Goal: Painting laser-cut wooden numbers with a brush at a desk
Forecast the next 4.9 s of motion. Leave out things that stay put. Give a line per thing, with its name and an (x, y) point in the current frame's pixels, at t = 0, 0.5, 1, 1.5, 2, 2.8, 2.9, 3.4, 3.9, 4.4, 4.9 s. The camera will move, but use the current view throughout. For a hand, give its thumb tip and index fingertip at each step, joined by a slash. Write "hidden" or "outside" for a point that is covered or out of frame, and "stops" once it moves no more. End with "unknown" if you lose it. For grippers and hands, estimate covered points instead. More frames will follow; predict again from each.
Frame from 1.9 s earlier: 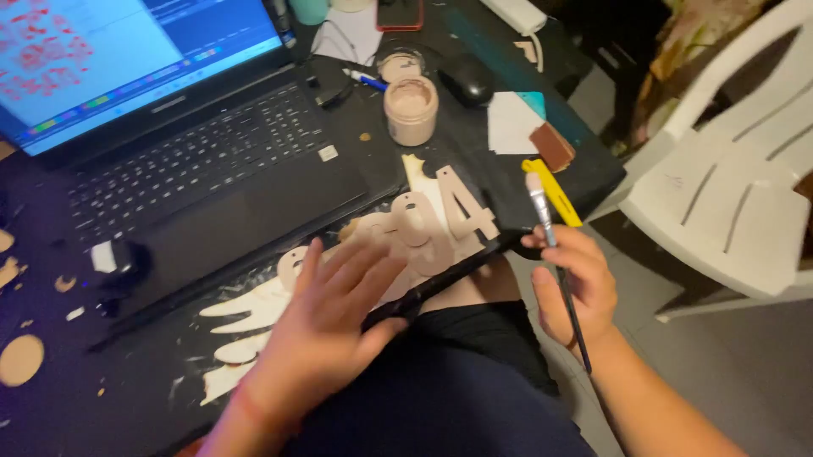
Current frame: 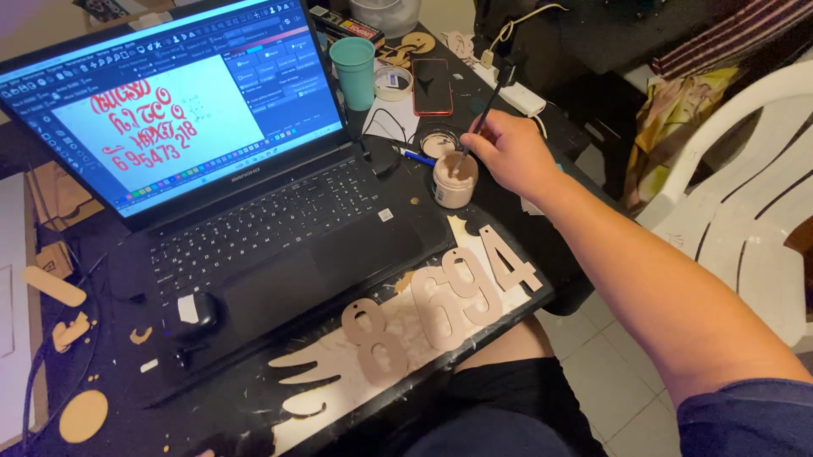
black-handled paintbrush: (484, 117) (484, 131) (540, 143) (644, 182) (578, 268) (521, 275) (520, 276) (635, 312) (575, 392) (686, 398) (634, 417)
wooden number 4: (508, 261) (508, 261) (508, 261) (508, 261) (508, 261) (496, 251) (496, 252) (563, 292) (491, 355) (460, 378) (456, 388)
right hand: (465, 139)/(472, 143) (479, 127)/(486, 131) (554, 123)/(557, 143) (608, 183)/(612, 189) (555, 266)/(557, 255) (500, 292)/(510, 270) (500, 290)/(511, 272) (620, 332)/(621, 305) (551, 397)/(558, 378) (725, 434)/(670, 388) (580, 420)/(586, 398)

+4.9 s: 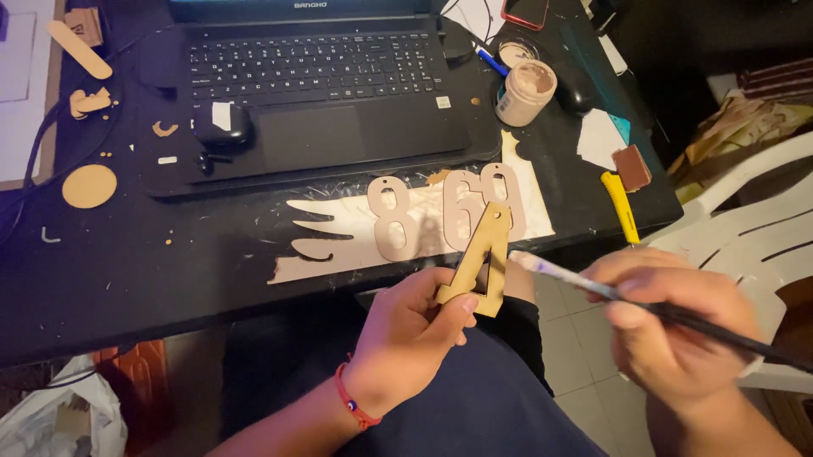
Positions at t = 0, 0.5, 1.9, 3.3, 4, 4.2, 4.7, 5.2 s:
black-handled paintbrush: (673, 315) (619, 298) (617, 366) (596, 331) (645, 302) (643, 299) (622, 401) (615, 388)
wooden number 4: (484, 264) (477, 266) (478, 273) (476, 278) (470, 276) (469, 277) (468, 277) (465, 272)
left hand: (470, 300)/(470, 307) (461, 302)/(465, 308) (459, 308)/(457, 320) (461, 310)/(462, 318) (449, 311)/(450, 325) (448, 314)/(447, 325) (445, 312)/(451, 320) (446, 305)/(446, 312)
right hand: (613, 308)/(626, 292) (541, 277)/(537, 267) (535, 330)/(519, 318) (550, 323)/(546, 306) (542, 289)/(544, 279) (555, 273)/(556, 266) (586, 390)/(540, 370) (538, 377)/(528, 365)

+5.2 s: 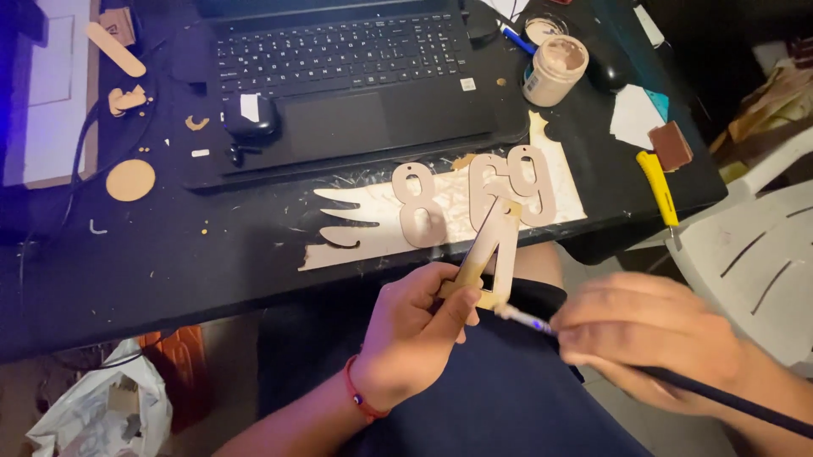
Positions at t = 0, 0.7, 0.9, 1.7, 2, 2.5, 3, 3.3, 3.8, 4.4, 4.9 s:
black-handled paintbrush: (654, 372) (607, 380) (597, 345) (574, 375) (589, 373) (569, 378) (743, 146) (651, 7) (594, 22) (629, 17) outside
wooden number 4: (492, 256) (484, 255) (482, 255) (472, 249) (476, 248) (473, 249) (454, 264) (432, 275) (432, 283) (434, 282) (522, 246)
left hand: (473, 289)/(473, 296) (461, 289)/(468, 295) (463, 291)/(470, 297) (457, 283)/(463, 294) (459, 284)/(469, 289) (457, 283)/(464, 289) (445, 294)/(450, 293) (420, 303)/(430, 305) (425, 308)/(432, 310) (427, 308)/(434, 317) (509, 271)/(505, 294)
right hand: (571, 360)/(561, 349) (579, 369)/(546, 352) (553, 341)/(545, 325) (554, 376)/(536, 360) (565, 372)/(552, 358) (550, 378)/(528, 363) (733, 129)/(710, 137) (643, 1)/(645, 4) (590, 7)/(600, 21) outside/(649, 9) outside

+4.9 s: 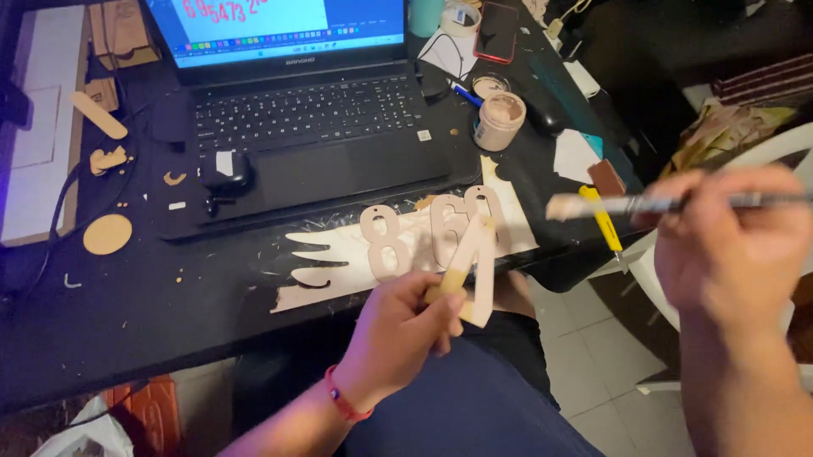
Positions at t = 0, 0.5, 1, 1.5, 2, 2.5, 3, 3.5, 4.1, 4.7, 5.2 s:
black-handled paintbrush: (686, 203) (634, 248) (615, 287) (622, 312) (618, 331) (616, 343) (611, 332) (567, 373) (633, 295) (651, 273) (639, 361)
wooden number 4: (471, 272) (476, 257) (472, 254) (468, 253) (470, 260) (470, 263) (468, 266) (463, 259) (465, 278) (466, 284) (464, 288)
left hand: (461, 295)/(460, 317) (463, 293)/(465, 306) (458, 293)/(460, 308) (456, 293)/(458, 305) (458, 300)/(462, 312) (457, 304)/(460, 312) (457, 306)/(456, 322) (451, 308)/(447, 327) (450, 324)/(449, 329) (448, 329)/(448, 339) (448, 329)/(445, 340)
right hand: (702, 198)/(703, 198) (584, 246)/(601, 242) (557, 275)/(570, 273) (563, 304)/(583, 292) (543, 321)/(557, 306) (530, 318)/(538, 313) (529, 318)/(541, 312) (516, 354)/(525, 346) (562, 290)/(576, 279) (599, 273)/(610, 262) (601, 356)/(592, 351)

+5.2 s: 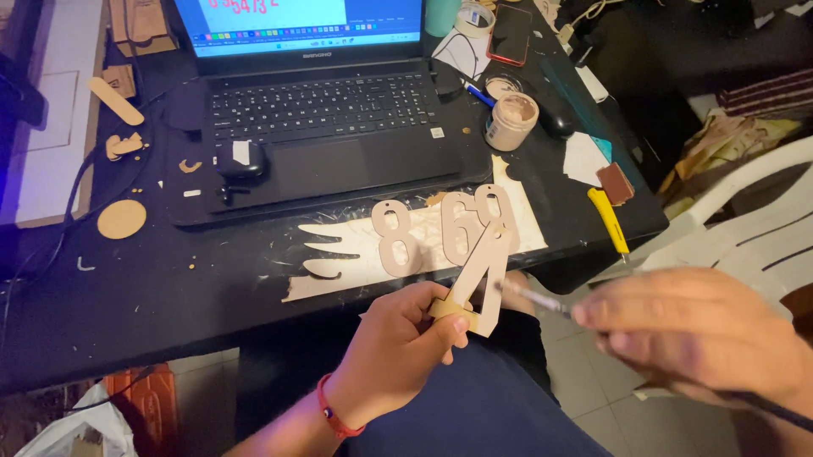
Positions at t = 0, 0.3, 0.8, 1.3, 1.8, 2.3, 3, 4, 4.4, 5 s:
black-handled paintbrush: (654, 354) (672, 310) (668, 300) (675, 283) (672, 313) (692, 280) (558, 334) (549, 316) (645, 180) (552, 74)
wooden number 4: (479, 281) (480, 286) (482, 290) (480, 288) (483, 288) (469, 262) (480, 250) (478, 338) (438, 316) (343, 313)
left hand: (462, 321)/(459, 332) (462, 325)/(458, 340) (463, 329)/(462, 342) (460, 326)/(458, 341) (467, 327)/(463, 338) (460, 306)/(477, 302) (489, 299)/(469, 312) (410, 374)/(440, 375) (396, 354)/(400, 340) (320, 344)/(279, 313)
right hand: (616, 350)/(608, 344) (619, 310)/(647, 304) (585, 279)/(607, 279) (626, 285)/(653, 274) (599, 300)/(628, 292) (734, 310)/(723, 283) (504, 297)/(508, 290) (504, 311)/(495, 306) (640, 172)/(654, 177) (546, 70)/(552, 72)

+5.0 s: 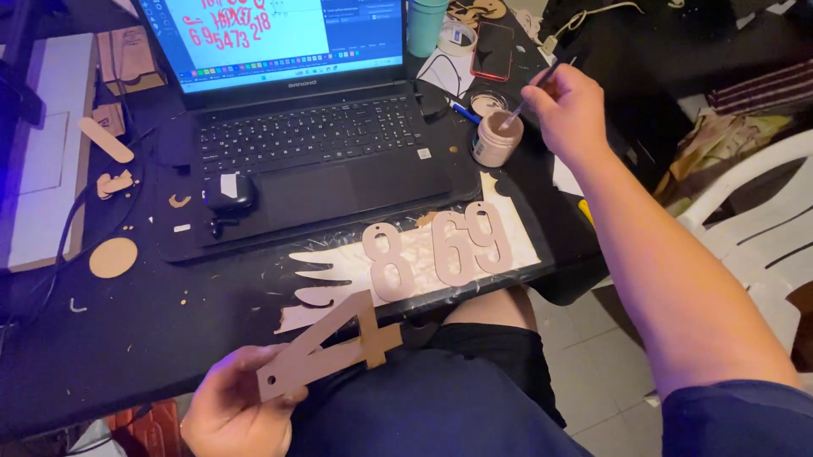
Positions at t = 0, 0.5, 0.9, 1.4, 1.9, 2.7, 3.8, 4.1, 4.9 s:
black-handled paintbrush: (532, 94) (538, 96) (618, 147) (580, 303) (568, 345) (594, 326) (584, 390) (581, 370) (578, 375)
wooden number 4: (333, 348) (335, 347) (381, 327) (397, 313) (389, 321) (391, 339) (397, 351) stops
left hand: (310, 382)/(267, 352) (309, 375)/(272, 352) (343, 354)/(319, 320) (366, 344)/(342, 307) (359, 354)/(339, 322) (352, 375)/(336, 341) (357, 384)/(341, 351) (358, 392)/(342, 350) (364, 386)/(343, 350)
right hand: (526, 90)/(532, 92) (548, 83)/(552, 81) (635, 116)/(642, 131) (577, 308)/(595, 290) (528, 346)/(546, 334) (552, 321)/(564, 311) (549, 396)/(564, 380) (547, 374)/(558, 358) (559, 382)/(577, 378)

